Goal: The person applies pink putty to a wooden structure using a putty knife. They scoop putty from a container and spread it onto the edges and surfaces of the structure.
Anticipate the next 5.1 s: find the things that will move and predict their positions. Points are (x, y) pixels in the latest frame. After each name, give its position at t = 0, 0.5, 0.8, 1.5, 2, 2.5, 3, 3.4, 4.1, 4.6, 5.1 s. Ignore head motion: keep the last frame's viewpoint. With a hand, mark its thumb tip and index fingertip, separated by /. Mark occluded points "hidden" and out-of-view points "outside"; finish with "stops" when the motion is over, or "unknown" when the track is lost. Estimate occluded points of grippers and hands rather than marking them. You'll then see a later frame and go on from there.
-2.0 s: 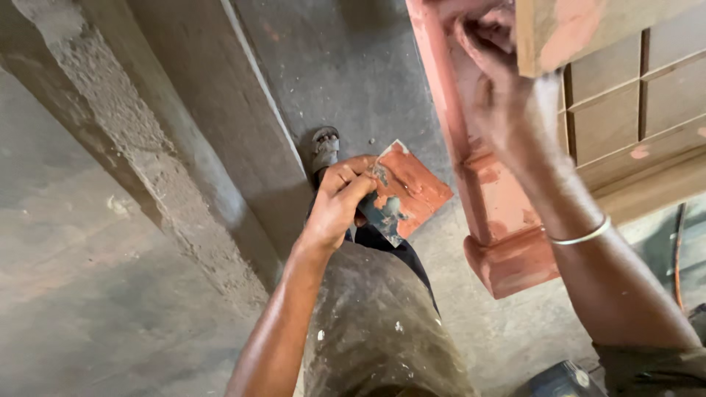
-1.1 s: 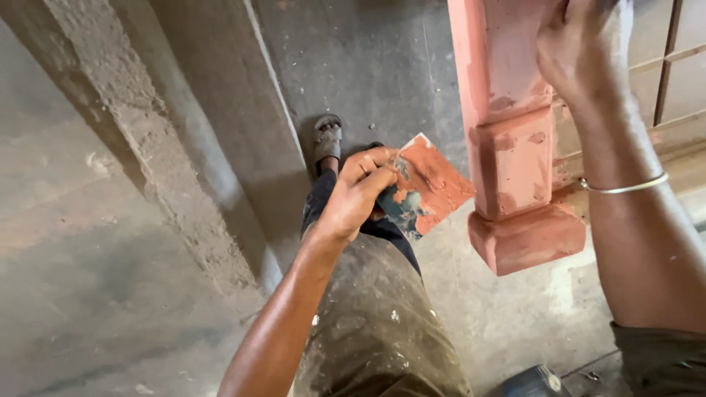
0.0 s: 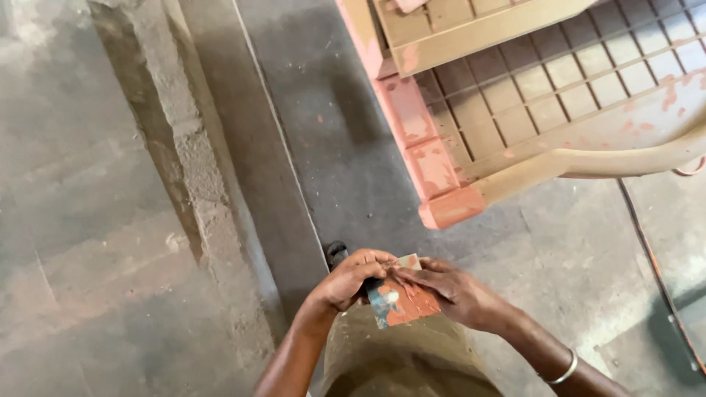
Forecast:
flat metal putty knife with dark grip: (399, 296) (439, 318) (536, 323) (539, 258) (473, 210) (464, 241) (491, 302) (457, 354) (399, 275) (398, 173) (375, 120)
left hand: (384, 273)/(400, 274) (426, 299)/(442, 293) (518, 300)/(538, 293) (522, 237)/(533, 229) (456, 198)/(463, 199) (440, 246)/(454, 241) (458, 304)/(461, 282) (426, 362)/(437, 333) (369, 281)/(377, 259) (366, 174)/(374, 161) (349, 115)/(359, 111)
right hand: (427, 299)/(399, 269) (526, 355)/(488, 296) (581, 323)/(557, 290) (578, 254)/(557, 222) (528, 224)/(498, 199) (484, 226)/(472, 223) (549, 276)/(519, 272) (532, 303)/(495, 322) (471, 267)/(436, 262) (406, 17)/outside (405, 38)/outside

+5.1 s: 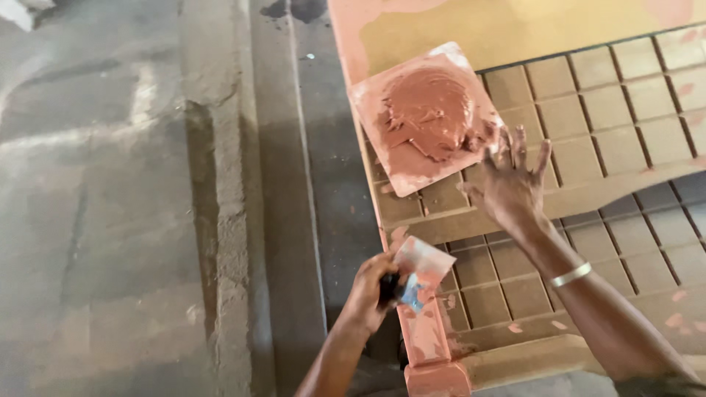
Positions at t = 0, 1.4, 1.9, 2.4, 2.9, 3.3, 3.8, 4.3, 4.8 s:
flat metal putty knife with dark grip: (416, 272) (445, 185) (437, 123) (395, 129) (426, 143) (460, 139) (435, 150) (397, 181) (413, 155)
left hand: (392, 264)/(403, 261) (374, 147)/(371, 111) (374, 148)/(366, 107) (365, 147)/(366, 109) (376, 146)/(370, 110) (379, 156)/(370, 112) (379, 158)/(371, 108) (381, 159)/(373, 111) (378, 146)/(375, 112)
right hand: (461, 189)/(480, 146) (438, 177)/(438, 188) (447, 116)/(453, 111) (398, 118)/(392, 116) (423, 156)/(416, 161) (472, 136)/(477, 136) (444, 156)/(443, 157) (398, 198)/(404, 187) (405, 176)/(405, 164)

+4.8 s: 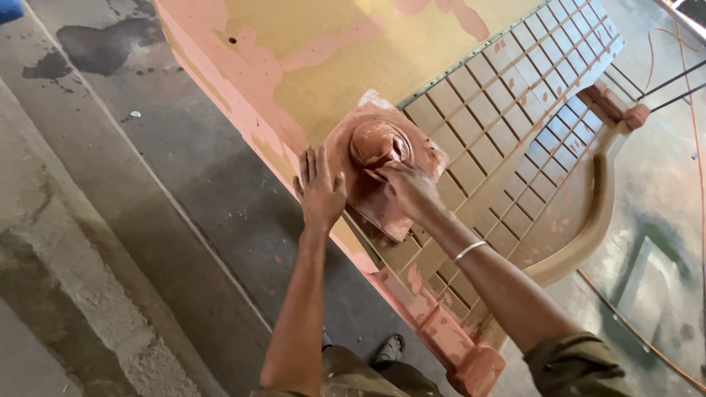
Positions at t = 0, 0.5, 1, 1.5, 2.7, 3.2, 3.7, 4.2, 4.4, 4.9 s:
flat metal putty knife with dark grip: (384, 168) (373, 202) (377, 179) (381, 176) (648, 367) outside outside (677, 253) (642, 228) (590, 185)
left hand: (343, 176)/(321, 146) (325, 204)/(327, 195) (314, 225)/(326, 226) (330, 243)/(338, 239) outside outside outside (662, 241)/(666, 231) (631, 219)/(635, 212) (582, 179)/(577, 175)
right hand: (389, 189)/(380, 179) (388, 200)/(389, 199) (387, 189)/(373, 179) (395, 178)/(386, 169) (671, 363)/(636, 340) outside outside outside (705, 217)/(695, 197) (641, 179)/(627, 167)

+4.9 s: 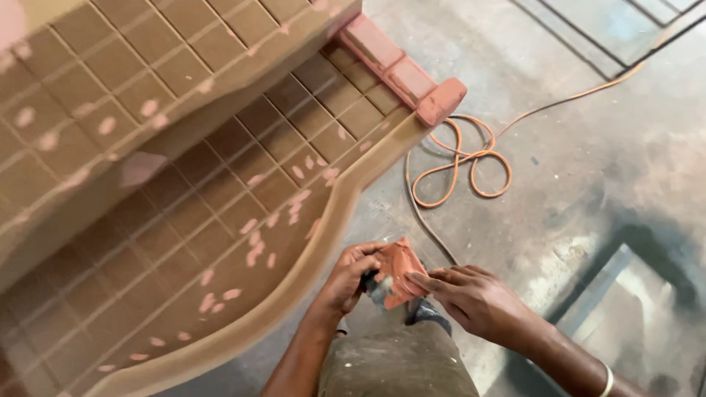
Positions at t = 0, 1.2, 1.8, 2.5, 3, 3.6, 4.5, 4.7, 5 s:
flat metal putty knife with dark grip: (394, 275) (398, 222) (393, 227) (397, 231) (396, 234) (379, 249) (369, 266) (362, 274) (360, 275)
left hand: (376, 264)/(390, 250) (379, 215)/(384, 203) (375, 219)/(380, 208) (377, 223)/(382, 211) (375, 226)/(382, 214) (358, 239)/(362, 225) (346, 255)/(351, 242) (341, 263)/(346, 249) (338, 264)/(342, 249)
right hand: (440, 301)/(414, 275) (390, 162)/(391, 149) (388, 166)/(391, 160) (403, 178)/(400, 161) (409, 159)/(411, 132) (369, 199)/(362, 185) (356, 201)/(354, 175) (352, 232)/(347, 226) (358, 214)/(350, 195)

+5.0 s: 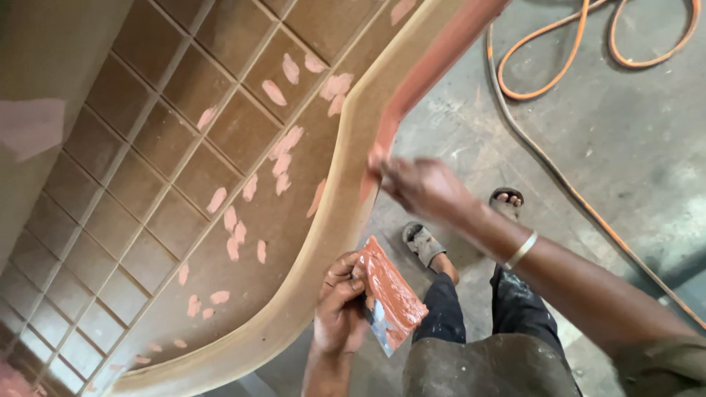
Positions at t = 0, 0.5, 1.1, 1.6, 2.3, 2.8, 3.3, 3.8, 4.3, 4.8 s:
flat metal putty knife with dark grip: (388, 297) (374, 306) (464, 310) (419, 264) (425, 308) (404, 327) (393, 344) (373, 352) (365, 352) (343, 360)
left hand: (356, 281)/(362, 255) (341, 293)/(349, 268) (429, 295)/(438, 271) (398, 280)/(398, 247) (395, 300)/(403, 273) (373, 315)/(383, 291) (362, 329)/(370, 307) (349, 334)/(358, 312) (339, 333)/(349, 313) (320, 343)/(337, 322)
right hand: (389, 186)/(374, 158) (383, 182)/(376, 179) (556, 290)/(481, 295) (528, 279)/(479, 229) (447, 142)/(441, 90) (383, 261)/(374, 263) (417, 240)/(392, 234) (397, 235)/(393, 236) (402, 249)/(380, 240) (408, 218)/(419, 191)

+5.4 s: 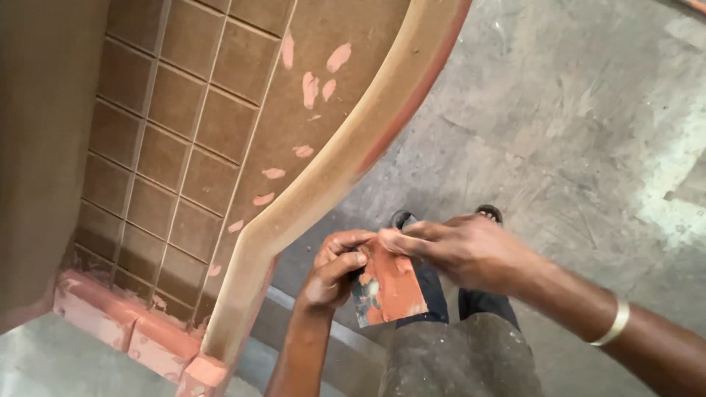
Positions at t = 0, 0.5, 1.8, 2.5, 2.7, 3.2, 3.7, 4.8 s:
flat metal putty knife with dark grip: (389, 285) (396, 295) (364, 301) (339, 340) (337, 349) (323, 367) (312, 375) outside
left hand: (360, 259)/(379, 242) (378, 266)/(395, 256) (333, 292)/(346, 273) (307, 330)/(320, 309) (303, 340)/(318, 317) (293, 360)/(306, 336) (281, 371)/(293, 346) outside/(278, 373)
right hand: (434, 256)/(388, 234) (440, 287)/(401, 252) (376, 165)/(378, 138) (348, 219)/(331, 190) (364, 163)/(386, 119) (308, 264)/(270, 243) (322, 244)/(290, 226) (273, 274)/(252, 254)

